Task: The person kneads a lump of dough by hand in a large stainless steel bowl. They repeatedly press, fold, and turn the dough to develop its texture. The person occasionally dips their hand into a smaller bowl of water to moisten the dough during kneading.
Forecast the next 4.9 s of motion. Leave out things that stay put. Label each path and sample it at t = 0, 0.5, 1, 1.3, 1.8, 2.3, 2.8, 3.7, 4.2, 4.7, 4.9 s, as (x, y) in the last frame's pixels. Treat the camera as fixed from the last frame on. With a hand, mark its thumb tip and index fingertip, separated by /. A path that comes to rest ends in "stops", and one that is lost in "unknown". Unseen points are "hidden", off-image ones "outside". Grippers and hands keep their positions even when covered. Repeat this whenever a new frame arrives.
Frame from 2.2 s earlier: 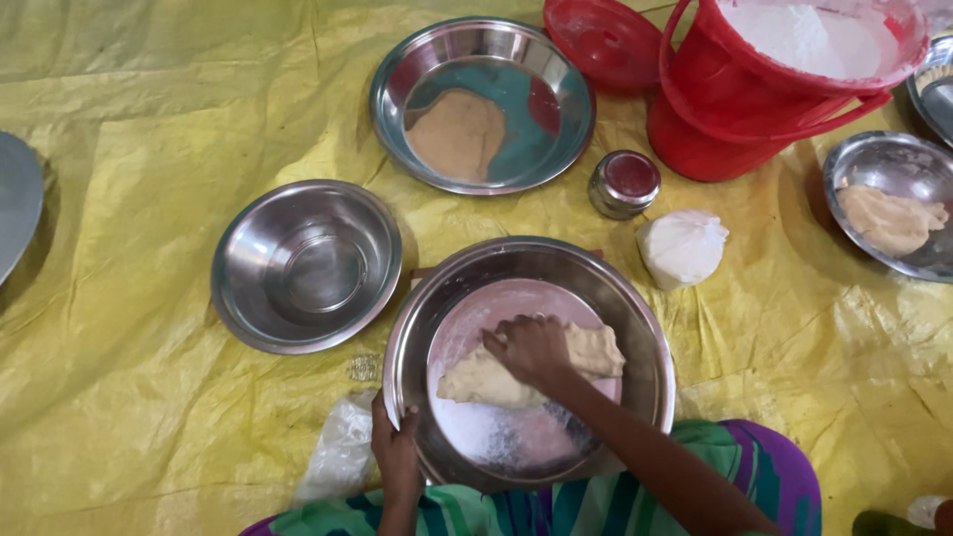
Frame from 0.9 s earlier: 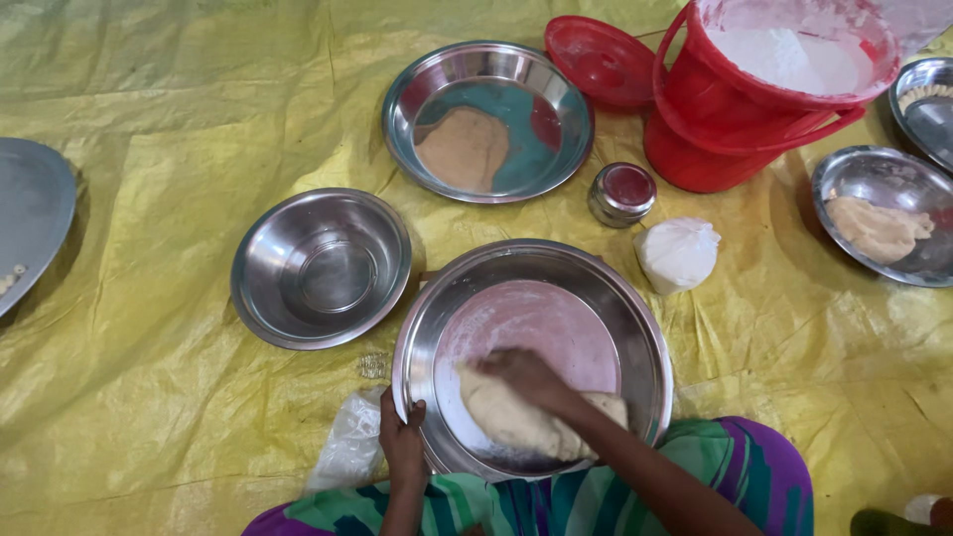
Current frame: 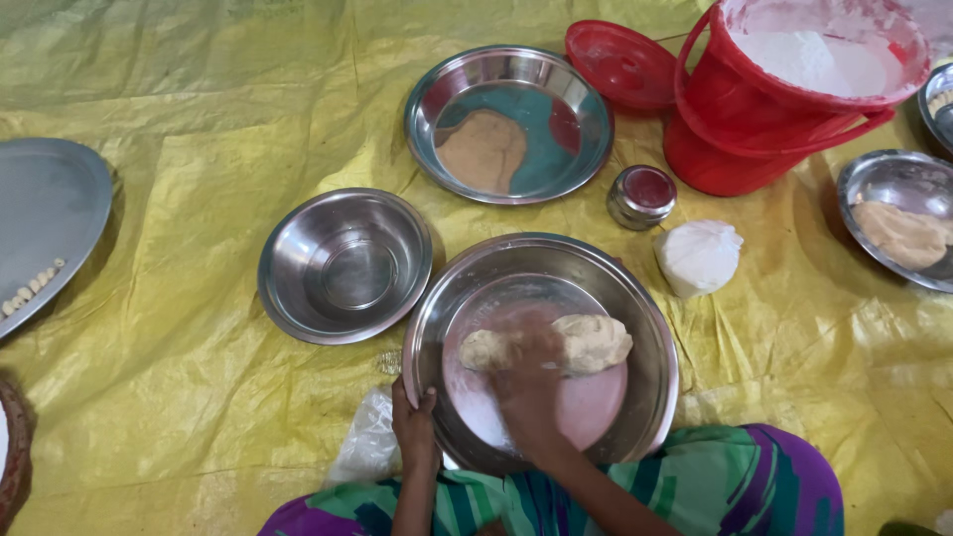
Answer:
lump of pale dough: (546, 345) (540, 307) (548, 365) (551, 357) (542, 364) (540, 345) (536, 366) (535, 342) (530, 387) (526, 360) (528, 362)
right hand: (484, 368)/(508, 323) (448, 301)/(465, 295) (470, 408)/(464, 375) (456, 354)/(462, 332) (454, 416)/(449, 371) (477, 356)/(501, 330) (483, 405)/(499, 357) (519, 309)/(535, 320) (565, 385)/(571, 355) (553, 313)/(560, 322) (553, 321)/(562, 324)

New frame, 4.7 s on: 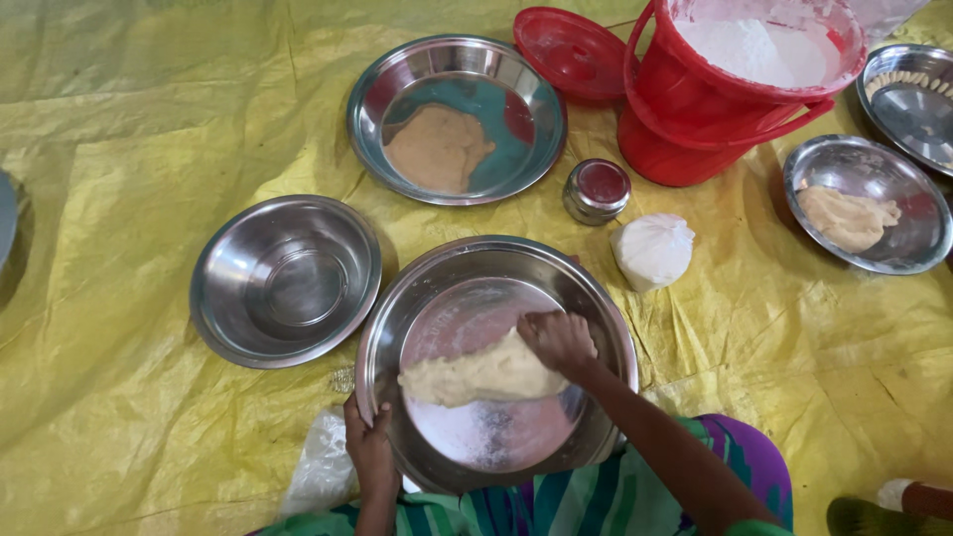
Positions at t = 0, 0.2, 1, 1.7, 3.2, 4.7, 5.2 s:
lump of pale dough: (496, 369) (498, 371) (489, 429) (539, 372) (510, 339) (513, 319) (510, 402)
large stainless steel bowl: (497, 365) (499, 365) (500, 361) (502, 363) (495, 354) (490, 354) (483, 352)
right hand: (522, 319)/(530, 327) (522, 328)/(532, 330) (536, 388)/(546, 395) (501, 325)/(529, 317) (497, 331)/(524, 303) (464, 305)/(490, 285) (516, 424)/(534, 379)

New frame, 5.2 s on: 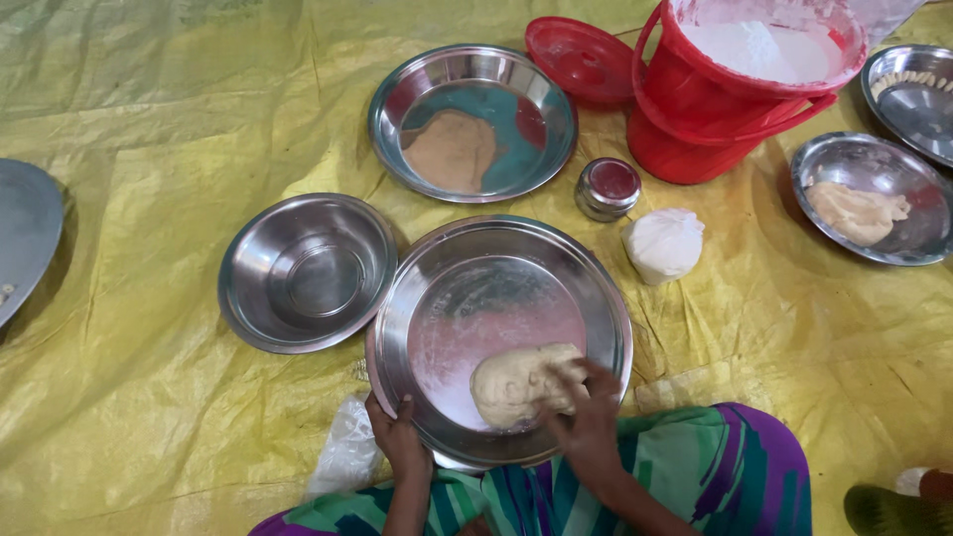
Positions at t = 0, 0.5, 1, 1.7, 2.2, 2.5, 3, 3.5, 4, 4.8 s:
lump of pale dough: (527, 384) (522, 364) (514, 380) (522, 350) (526, 313) (509, 319) (500, 344) (490, 347) (485, 372) (487, 386)
left hand: (410, 398)/(385, 382) (408, 401)/(384, 385) (412, 399)/(383, 381) (418, 400)/(390, 383) (423, 410)/(390, 390) (418, 410)/(389, 392) (419, 407)/(387, 389) (418, 409)/(388, 393) (434, 418)/(393, 387) (434, 415)/(390, 386)
right hand: (534, 405)/(550, 362) (523, 319)/(539, 319) (481, 349)/(504, 338) (494, 340)/(492, 259) (506, 317)/(492, 273) (483, 306)/(470, 279) (471, 361)/(442, 319) (451, 369)/(432, 343) (466, 374)/(485, 336) (520, 406)/(491, 350)

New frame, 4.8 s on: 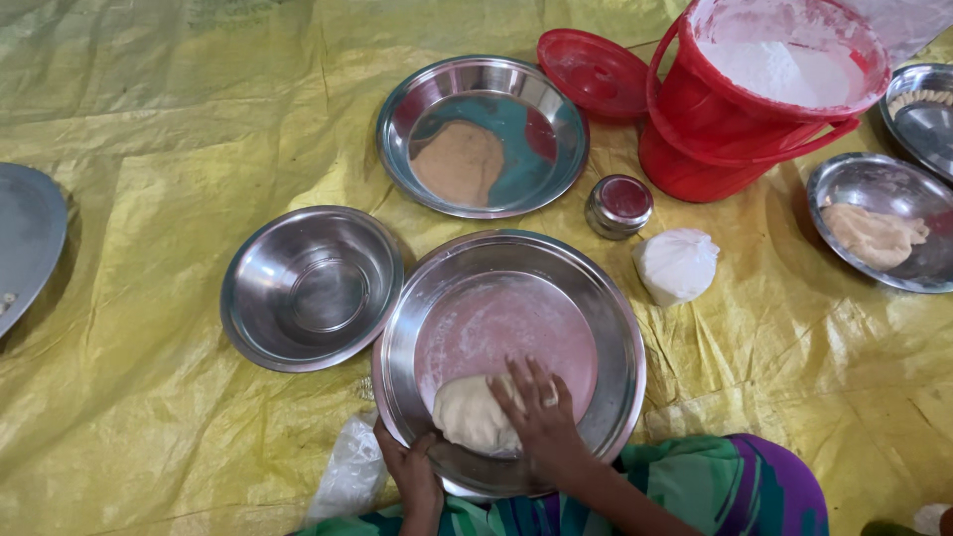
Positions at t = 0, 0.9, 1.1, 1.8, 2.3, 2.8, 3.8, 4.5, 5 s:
lump of pale dough: (488, 412) (484, 406) (484, 380) (480, 397) (481, 385) (515, 393) (530, 355) (554, 403) (546, 345)
large stainless steel bowl: (508, 365) (502, 363) (502, 357) (503, 365) (509, 366) (529, 375) stops
left hand: (433, 438)/(389, 407) (428, 437)/(385, 408) (430, 435)/(386, 405) (426, 438)/(385, 409) (432, 441)/(390, 409) (438, 448)/(400, 408) stops
right hand: (521, 433)/(494, 376) (534, 436)/(506, 381) (523, 395)/(513, 343) (501, 418)/(556, 370) (491, 395)/(507, 356) (505, 442)/(497, 389) (540, 296)/(531, 309) (535, 409)/(500, 364) (511, 347)/(515, 322)

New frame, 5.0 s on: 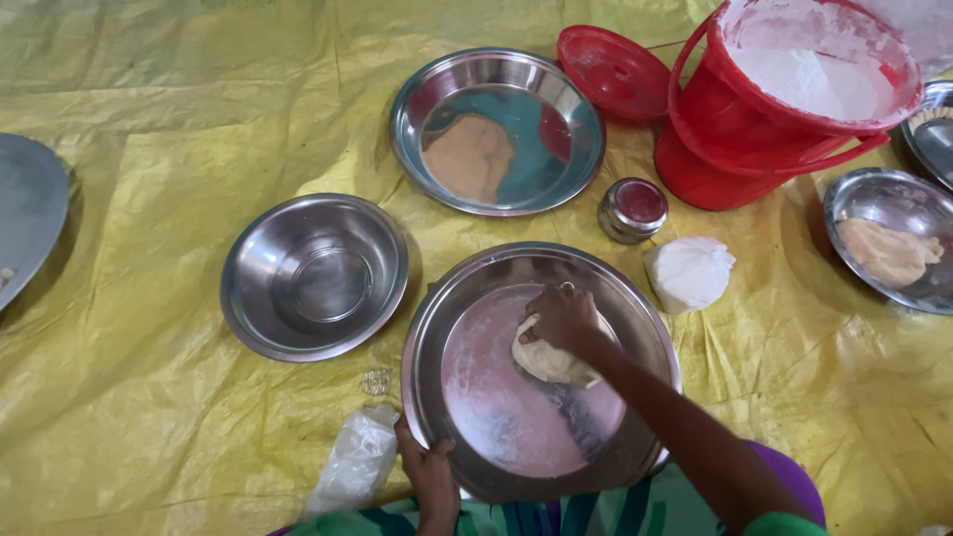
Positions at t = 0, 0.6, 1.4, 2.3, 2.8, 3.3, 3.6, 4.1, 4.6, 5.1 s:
lump of pale dough: (560, 345) (554, 396) (589, 384) (517, 362) (526, 436) (505, 413) (545, 367) (533, 392) (535, 345) (522, 408)
right hand: (525, 346)/(529, 321) (536, 438)/(528, 355) (575, 391)/(604, 359) (491, 342)/(511, 322) (504, 491)/(501, 430) (491, 415)/(501, 368) (578, 344)/(572, 335) (520, 403)/(541, 331) (502, 336)/(504, 299) (481, 459)/(465, 412)

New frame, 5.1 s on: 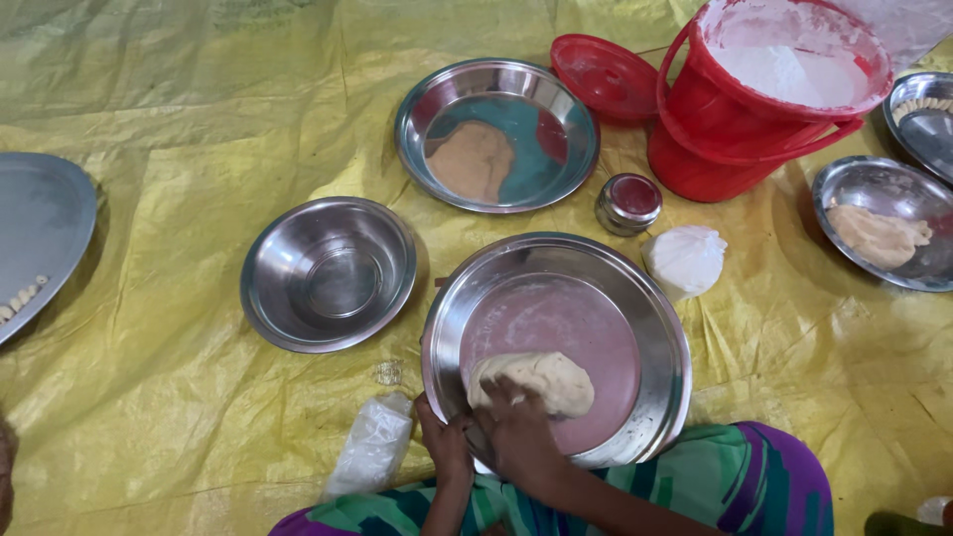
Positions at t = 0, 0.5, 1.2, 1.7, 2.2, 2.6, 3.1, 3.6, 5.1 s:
lump of pale dough: (530, 386) (523, 364) (561, 357) (577, 347) (577, 337) (581, 339) (581, 339) (581, 339) (555, 365)
left hand: (467, 417)/(440, 390) (468, 420)/(434, 386) (465, 416)/(436, 384) (464, 424)/(432, 389) (435, 399)/(384, 385) (343, 363)/(304, 374) (335, 357)/(308, 365) (340, 361)/(318, 365) (437, 374)/(417, 353)
right hand: (493, 434)/(476, 391) (474, 364)/(471, 336) (603, 348)/(607, 317) (509, 357)/(519, 311) (508, 333)/(520, 307) (462, 330)/(457, 297) (351, 314)/(341, 303) (419, 268)/(415, 255) (572, 401)/(555, 328)

